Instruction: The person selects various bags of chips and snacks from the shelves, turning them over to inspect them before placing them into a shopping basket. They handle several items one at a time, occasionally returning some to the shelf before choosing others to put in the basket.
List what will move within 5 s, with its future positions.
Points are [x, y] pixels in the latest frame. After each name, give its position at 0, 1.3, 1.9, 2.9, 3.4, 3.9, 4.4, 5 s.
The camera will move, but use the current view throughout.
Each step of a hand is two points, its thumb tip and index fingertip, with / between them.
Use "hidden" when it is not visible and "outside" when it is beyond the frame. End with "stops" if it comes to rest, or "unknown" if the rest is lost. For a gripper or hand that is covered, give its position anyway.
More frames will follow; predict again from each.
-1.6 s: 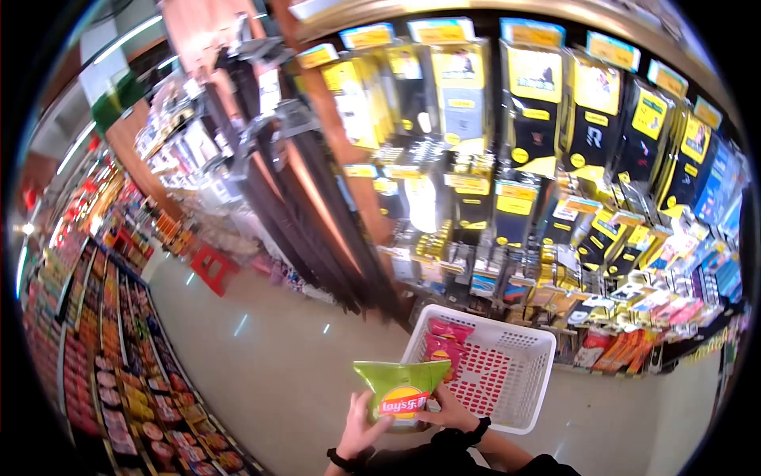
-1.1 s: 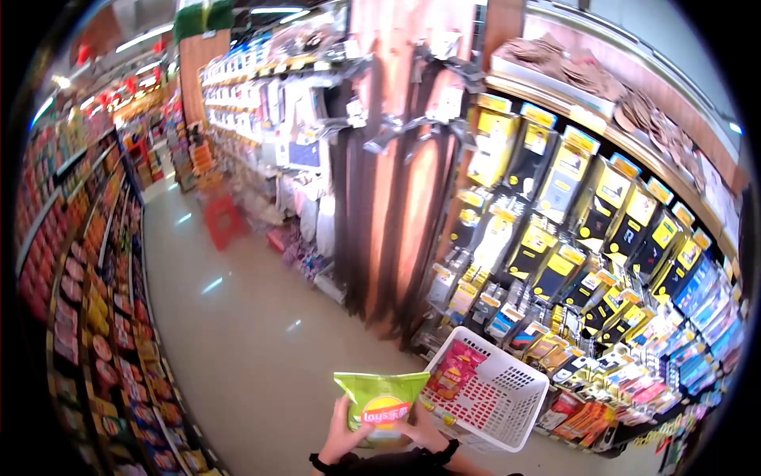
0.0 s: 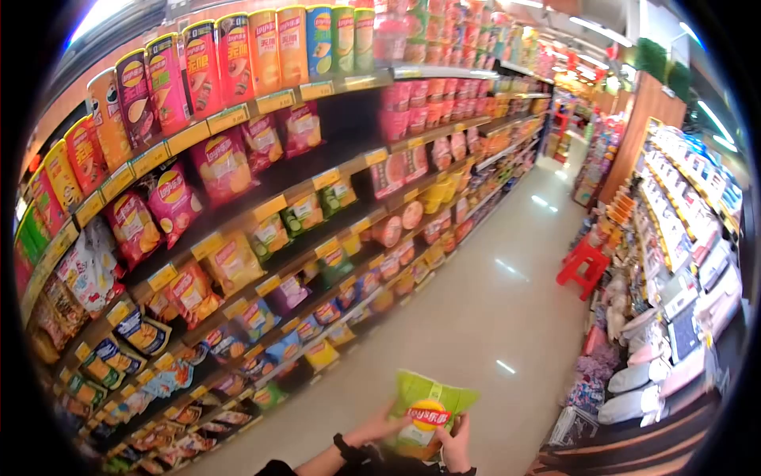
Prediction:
green Lay's chip bag: [428, 415] [386, 258] [326, 219] [316, 235] [317, 233] [311, 230] [304, 213] hidden
left hand: [411, 415]/[399, 392] [380, 263]/[378, 254] [315, 241]/[301, 235] [309, 245]/[294, 241] [316, 260]/[302, 260] [317, 308]/[306, 309] outside outside
right hand: [433, 425]/[451, 404] [403, 274]/[407, 260] [334, 206]/[332, 201] [334, 233]/[331, 218] [334, 235]/[329, 215] [332, 232]/[330, 216] [319, 275]/[315, 264] [321, 447]/[311, 449]

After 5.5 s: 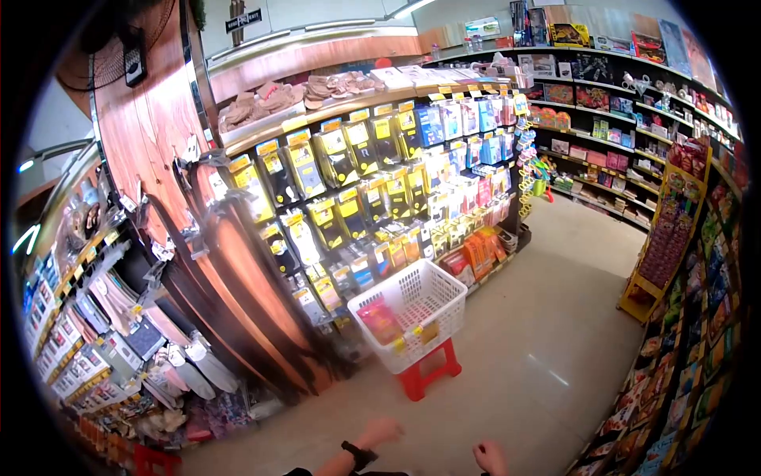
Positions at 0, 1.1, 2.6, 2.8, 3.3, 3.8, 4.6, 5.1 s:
pink Lay's chip bag: [382, 324] [382, 324] [380, 309] [383, 319] [388, 342] [388, 336] [383, 295] [374, 300]
left hand: [393, 428]/[397, 430] [362, 369]/[365, 368] [375, 315]/[378, 313] [378, 328]/[378, 326] [376, 333]/[371, 333] [381, 333]/[375, 328] [379, 291]/[363, 286] [360, 292]/[349, 292]
right hand: [479, 451]/[484, 445] [456, 387]/[456, 386] [398, 304]/[397, 306] [396, 302]/[397, 305] [396, 340]/[393, 337] [395, 329]/[397, 330] [389, 278]/[389, 280] [379, 286]/[378, 283]

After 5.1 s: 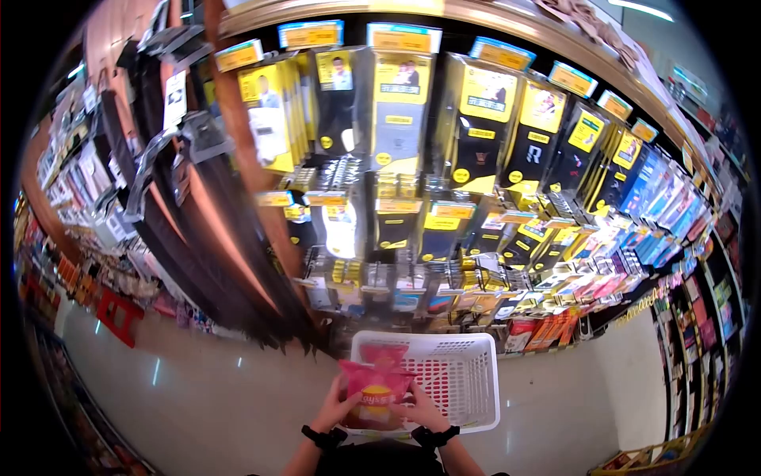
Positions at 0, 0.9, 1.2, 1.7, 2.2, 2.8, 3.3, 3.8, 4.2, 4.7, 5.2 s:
pink Lay's chip bag: [376, 396] [335, 411] [331, 429] [309, 474] outside outside outside outside outside hidden hidden
left hand: [360, 391]/[349, 368] [323, 400]/[320, 376] [325, 418]/[323, 390] [313, 462]/[322, 440] outside/[326, 456] outside outside outside outside unknown
right hand: [391, 403]/[399, 381] [353, 413]/[369, 388] [347, 435]/[362, 411] outside/[339, 467] outside outside outside outside unknown

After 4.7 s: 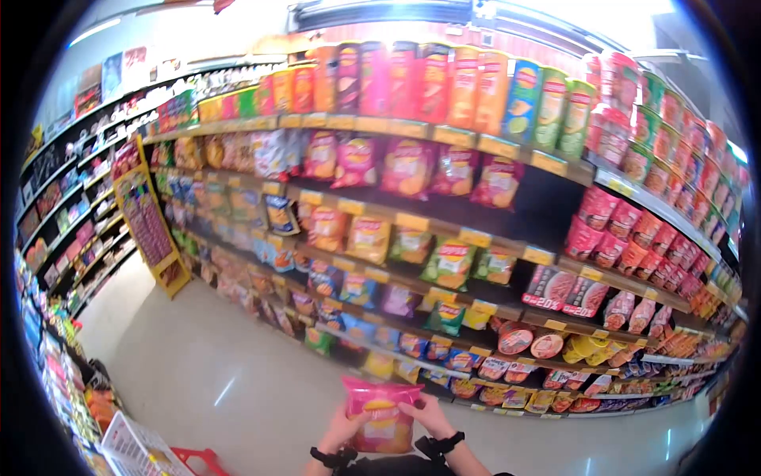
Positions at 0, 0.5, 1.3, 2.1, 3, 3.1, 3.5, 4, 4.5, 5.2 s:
pink Lay's chip bag: [382, 415] [470, 373] [452, 180] [450, 176] hidden hidden hidden hidden hidden hidden
left hand: [372, 410]/[362, 395] [447, 401]/[440, 375] [434, 192]/[422, 179] [412, 265]/[409, 254] [340, 429]/[333, 427] [327, 435]/[320, 432] [284, 458]/[280, 451] outside outside outside
right hand: [400, 402]/[400, 394] [494, 363]/[491, 357] [464, 194]/[478, 182] [450, 269]/[447, 260] [380, 399]/[371, 392] [371, 416]/[359, 409] [328, 451]/[313, 444] outside outside [181, 464]/[180, 464]

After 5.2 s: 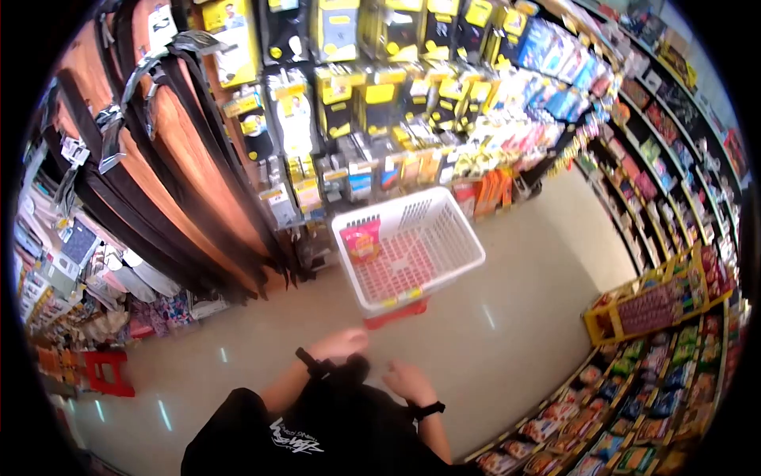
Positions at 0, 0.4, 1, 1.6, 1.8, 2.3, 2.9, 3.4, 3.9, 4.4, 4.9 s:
pink Lay's chip bag: [363, 240] [363, 240] [363, 240] [363, 240] [363, 240] [363, 240] [362, 236] [373, 232] [380, 236] [380, 229] [381, 243]
left hand: [366, 340]/[368, 338] [377, 283]/[378, 286] [357, 259]/[364, 259] [345, 253]/[350, 255] [363, 237]/[367, 241] [370, 219]/[370, 223] [363, 231]/[357, 231] [367, 231]/[356, 224] [361, 238]/[355, 225] [352, 243]/[348, 223] [367, 252]/[351, 220]
right hand: [384, 374]/[389, 362] [383, 311]/[388, 295] [379, 295]/[383, 281] [362, 265]/[363, 262] [366, 245]/[367, 243] [393, 220]/[391, 224] [386, 218]/[380, 221] [392, 224]/[389, 223] [400, 235]/[396, 231] [419, 219]/[405, 217] [402, 251]/[399, 233]

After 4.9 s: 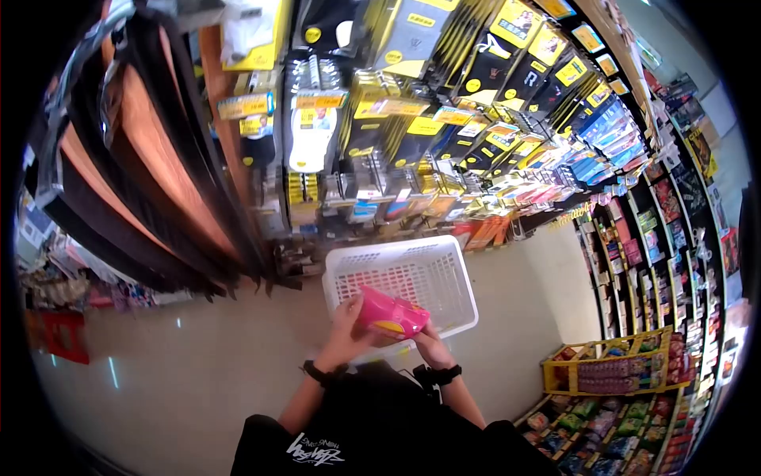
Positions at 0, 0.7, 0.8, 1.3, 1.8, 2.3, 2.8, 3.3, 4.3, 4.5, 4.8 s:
pink Lay's chip bag: [389, 317] [334, 354] [330, 358] [380, 384] [425, 409] [448, 408] [395, 368] [375, 349] [346, 372] [349, 380] [371, 401]
left hand: [374, 330]/[363, 292] [321, 362]/[294, 324] [317, 366]/[289, 329] [367, 387]/[340, 350] [399, 429]/[394, 397] [430, 435]/[433, 394] [368, 388]/[371, 358] [347, 372]/[357, 339] [328, 399]/[329, 362] [328, 405]/[329, 369] [345, 422]/[347, 384]
right hand: [410, 330]/[409, 305] [351, 355]/[352, 328] [347, 357]/[349, 330] [401, 378]/[404, 351] [453, 413]/[454, 393] [472, 408]/[473, 390] [420, 370]/[426, 353] [398, 352]/[406, 334] [374, 372]/[381, 347] [380, 386]/[385, 363] [401, 412]/[406, 390]

